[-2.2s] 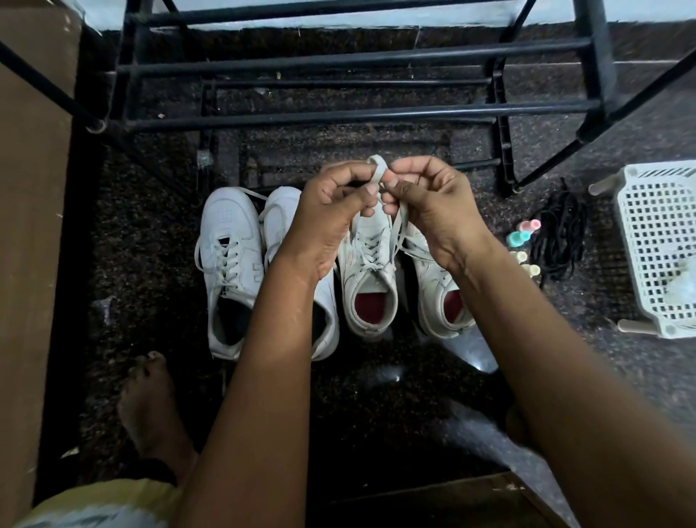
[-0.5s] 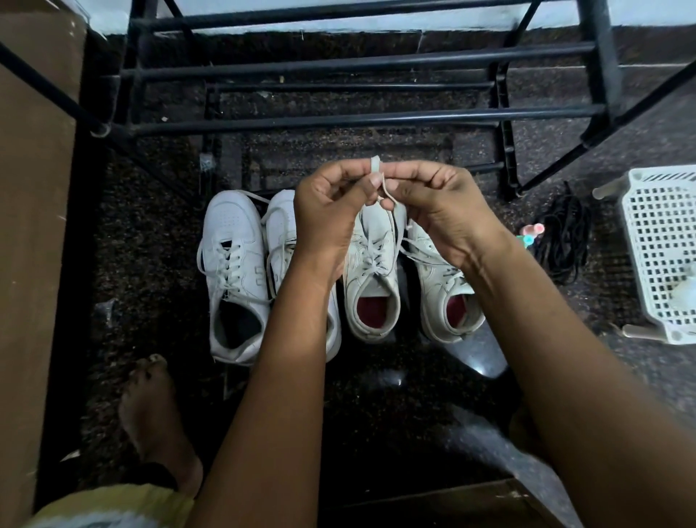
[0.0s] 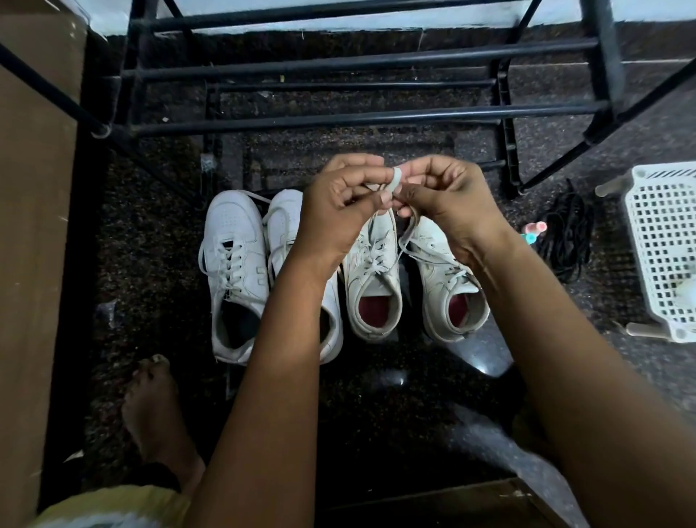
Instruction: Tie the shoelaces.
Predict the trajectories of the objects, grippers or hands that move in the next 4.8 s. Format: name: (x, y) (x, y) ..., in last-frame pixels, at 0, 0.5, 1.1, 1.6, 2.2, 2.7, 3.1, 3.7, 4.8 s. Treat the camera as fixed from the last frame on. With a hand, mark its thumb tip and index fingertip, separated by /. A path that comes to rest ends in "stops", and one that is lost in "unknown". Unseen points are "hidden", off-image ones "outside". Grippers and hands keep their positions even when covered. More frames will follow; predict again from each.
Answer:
off-white shoelace: (380, 226) (377, 224) (375, 226) (378, 229) (374, 260) stops
left hand: (388, 197)/(392, 163) (377, 186)/(348, 169) (369, 178)/(366, 195) (370, 193)/(372, 203) (262, 248)/(258, 250) (244, 265)/(237, 266) (236, 271)/(225, 269) (279, 223)/(277, 242) (328, 248)/(333, 244)
right hand: (391, 192)/(395, 178) (379, 194)/(371, 180) (388, 179)/(387, 189) (391, 204)/(393, 225) (450, 248)/(460, 263) (453, 250)/(461, 250) (463, 248)/(471, 247) (432, 229)/(440, 235) (421, 232)/(423, 248)

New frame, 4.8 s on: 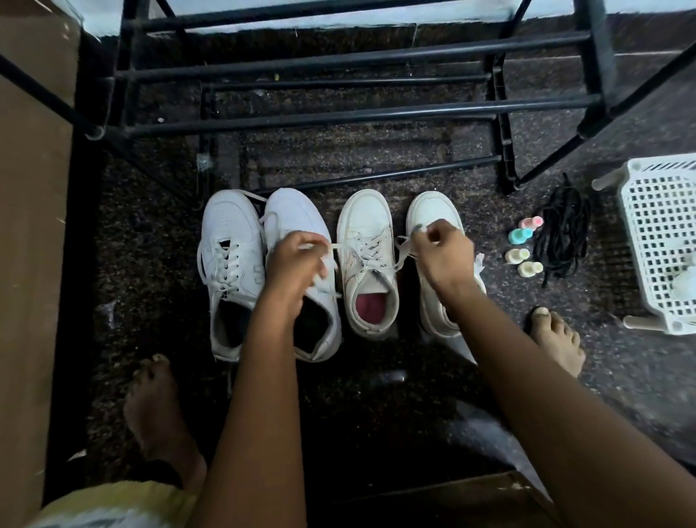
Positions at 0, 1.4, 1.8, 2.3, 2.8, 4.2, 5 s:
left hand: (324, 246)/(328, 242) (325, 219)/(322, 193) (351, 285)/(366, 268) (345, 274)/(342, 268) (328, 234)/(337, 250) (363, 251)/(374, 223) (362, 261)/(371, 235)
right hand: (416, 228)/(419, 244) (402, 253)/(407, 238) (405, 263)/(396, 245) (404, 257)/(401, 246) (389, 251)/(384, 249) (381, 252)/(372, 236) (378, 264)/(368, 219)

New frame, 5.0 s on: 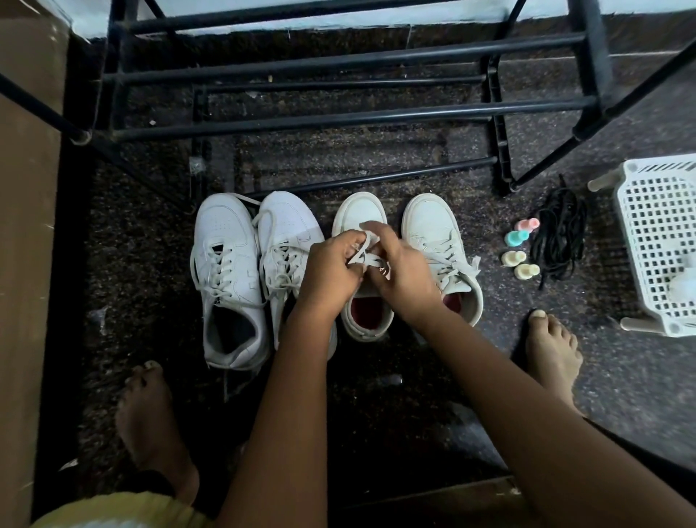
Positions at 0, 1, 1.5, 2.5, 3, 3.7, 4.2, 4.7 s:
off-white shoelace: (368, 255) (366, 258) (368, 258) (364, 265) stops
left hand: (357, 265)/(366, 238) (358, 259)/(352, 204) (363, 252)/(363, 248) (316, 257)/(328, 250) (306, 269)/(315, 269) (340, 249)/(329, 252) (298, 219)/(316, 220) (240, 298)/(246, 287)
right hand: (373, 268)/(363, 222) (374, 261)/(368, 247) (377, 255)/(370, 253) (400, 280)/(402, 274) (444, 254)/(441, 261) (429, 251)/(426, 248) (421, 237)/(419, 219) (323, 269)/(312, 264)

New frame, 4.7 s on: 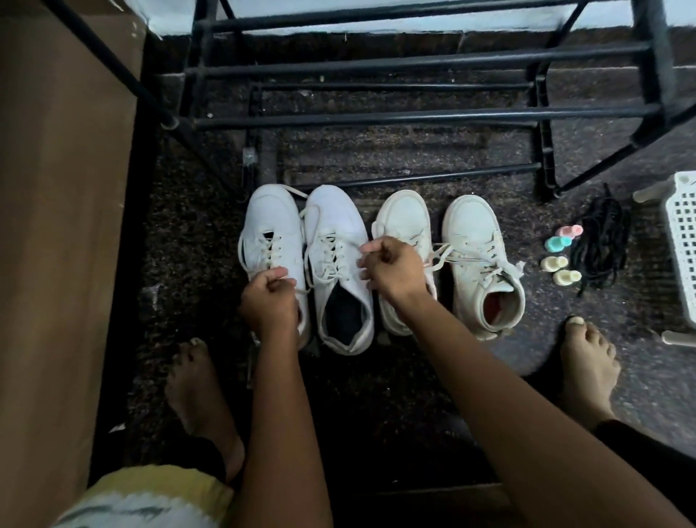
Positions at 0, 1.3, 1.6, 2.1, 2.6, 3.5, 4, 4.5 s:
white shoelace: (329, 261) (337, 259) (334, 258) (337, 274) (335, 276) (334, 268) (328, 254) (329, 278)
left hand: (287, 284)/(295, 273) (328, 257)/(335, 255) (301, 247)/(315, 243) (297, 264)/(294, 263) (307, 270)/(283, 276) (300, 215)/(293, 214) (245, 212)/(255, 206) (275, 249)/(279, 235)
right hand: (370, 261)/(361, 254) (365, 239)/(348, 255) (361, 256)/(359, 264) (385, 260)/(394, 264) (405, 233)/(413, 225) (365, 283)/(388, 262) (381, 277)/(391, 262) (345, 284)/(349, 274)

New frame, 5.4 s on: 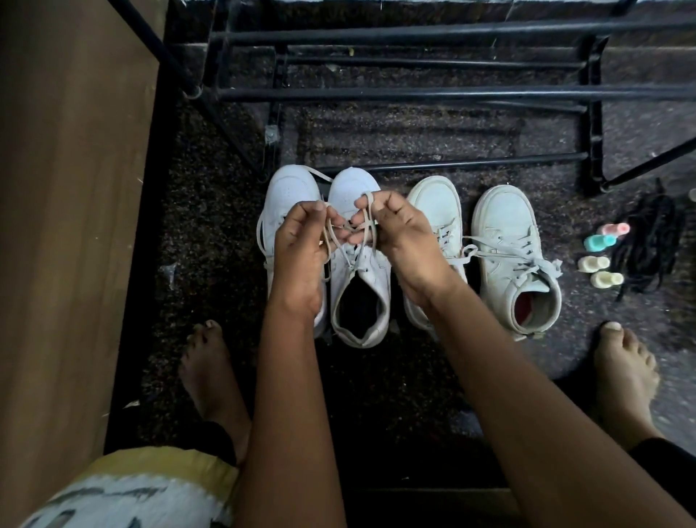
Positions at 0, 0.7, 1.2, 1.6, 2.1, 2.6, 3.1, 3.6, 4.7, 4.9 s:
white shoelace: (352, 242) (360, 230) (362, 231) (362, 231) (359, 239) (361, 242) (355, 253) (356, 265) (350, 260) (355, 256)
left hand: (322, 203)/(333, 214) (362, 222)/(363, 205) (364, 227)/(338, 207) (368, 224)/(363, 222) (355, 221)/(360, 227) (357, 226)/(362, 235) (301, 251)/(306, 252) (282, 260)/(283, 258) (284, 267)/(284, 264) (352, 211)/(352, 203)
right hand: (372, 205)/(354, 207) (363, 223)/(381, 205) (360, 235)/(348, 220) (359, 232)/(358, 239) (343, 248)/(382, 269) (346, 247)/(377, 262) (412, 243)/(413, 262) (451, 252)/(454, 249) (402, 217)/(415, 206) (386, 213)/(390, 204)

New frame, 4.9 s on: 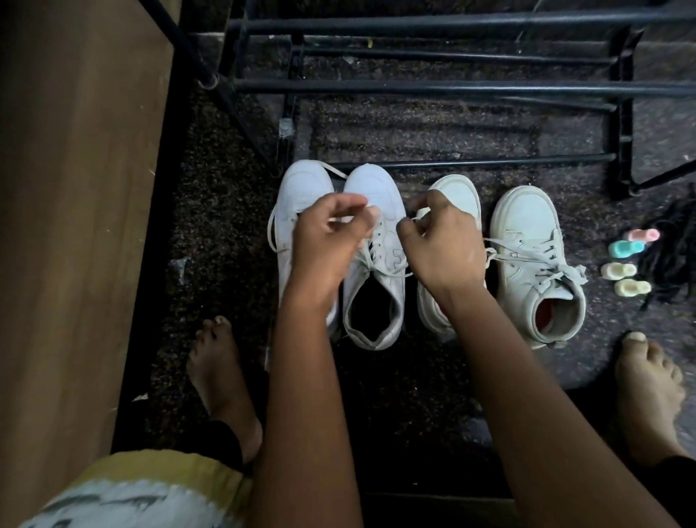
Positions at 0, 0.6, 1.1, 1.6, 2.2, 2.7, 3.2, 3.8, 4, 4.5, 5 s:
white shoelace: (274, 234) (302, 254) (291, 262) (289, 265) (289, 261) (293, 264) (282, 254) (290, 245) (286, 243) (286, 249) (291, 246)
left hand: (370, 210)/(370, 202) (286, 258)/(290, 237) (276, 256)/(273, 267) (273, 266)/(253, 272) (278, 256)/(263, 271) (268, 269)/(275, 298) (239, 219)/(267, 237) (296, 249)/(303, 236) (291, 251)/(288, 229) (295, 253)/(276, 225) (282, 248)/(290, 246)
right hand: (405, 214)/(409, 203) (318, 284)/(316, 249) (311, 283)/(313, 268) (306, 261)/(320, 262) (320, 270)/(338, 269) (317, 268)/(322, 264) (318, 226)/(306, 235) (298, 250)/(295, 237) (297, 249)/(308, 231) (301, 248)/(292, 247) (304, 248)/(294, 229)

